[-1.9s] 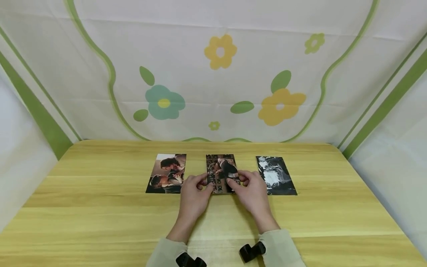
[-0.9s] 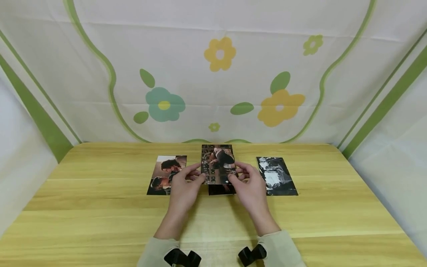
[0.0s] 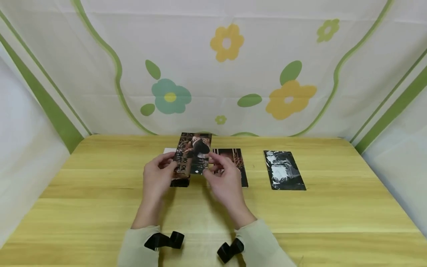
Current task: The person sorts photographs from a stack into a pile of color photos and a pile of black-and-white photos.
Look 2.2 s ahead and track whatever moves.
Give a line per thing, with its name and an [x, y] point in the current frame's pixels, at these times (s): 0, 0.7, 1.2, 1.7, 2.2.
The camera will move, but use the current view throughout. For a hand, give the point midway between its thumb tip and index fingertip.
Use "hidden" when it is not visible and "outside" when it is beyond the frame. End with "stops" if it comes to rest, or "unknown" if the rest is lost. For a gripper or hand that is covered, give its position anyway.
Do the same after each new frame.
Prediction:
color photo of an embracing couple: [193, 153] [178, 165] stops
left hand: [174, 158] [161, 169] [156, 172] [158, 172] [168, 164]
right hand: [206, 164] [192, 175] [185, 179] [186, 179] [210, 159]

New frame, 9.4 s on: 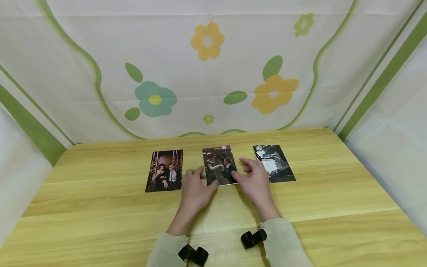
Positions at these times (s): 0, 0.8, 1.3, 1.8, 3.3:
brown-toned color photo of two people facing each other: [220, 165] [221, 164] [221, 161] [219, 158] [266, 152]
left hand: [209, 176] [212, 174] [209, 169] [207, 167] [254, 160]
right hand: [236, 167] [234, 170] [234, 166] [232, 160] [280, 153]

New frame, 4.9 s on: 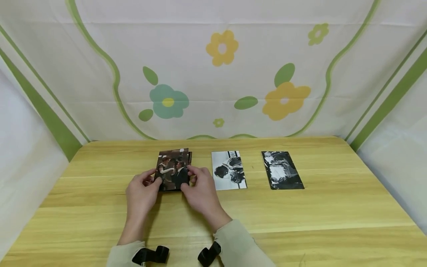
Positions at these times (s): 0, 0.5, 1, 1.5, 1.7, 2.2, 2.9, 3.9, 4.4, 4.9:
left hand: [155, 175] [157, 174] [157, 175] [158, 176] [158, 176] [158, 176] [185, 172] [214, 181] [217, 180] [217, 178]
right hand: [184, 178] [185, 178] [184, 179] [184, 180] [183, 180] [184, 180] [223, 169] [241, 176] stops

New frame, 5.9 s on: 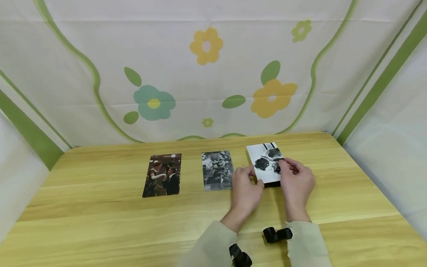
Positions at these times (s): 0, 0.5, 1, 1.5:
left hand: [258, 175] [263, 178] [259, 174] [211, 166]
right hand: [284, 160] [290, 167] [293, 162] [254, 157]

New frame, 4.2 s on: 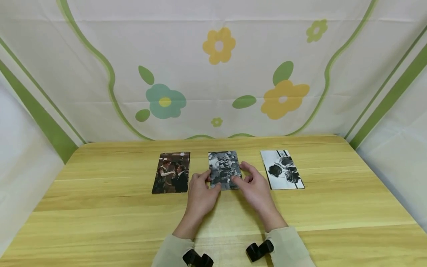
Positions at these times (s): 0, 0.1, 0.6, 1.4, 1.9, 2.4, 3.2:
gray black-and-white crowd photo: [225, 170] [225, 170] [225, 171] [224, 168] [224, 167] [236, 163] [283, 168]
left hand: [214, 179] [214, 179] [214, 180] [212, 175] [210, 171] [222, 167] [272, 172]
right hand: [238, 169] [238, 170] [237, 170] [239, 168] [240, 168] [252, 163] [299, 167]

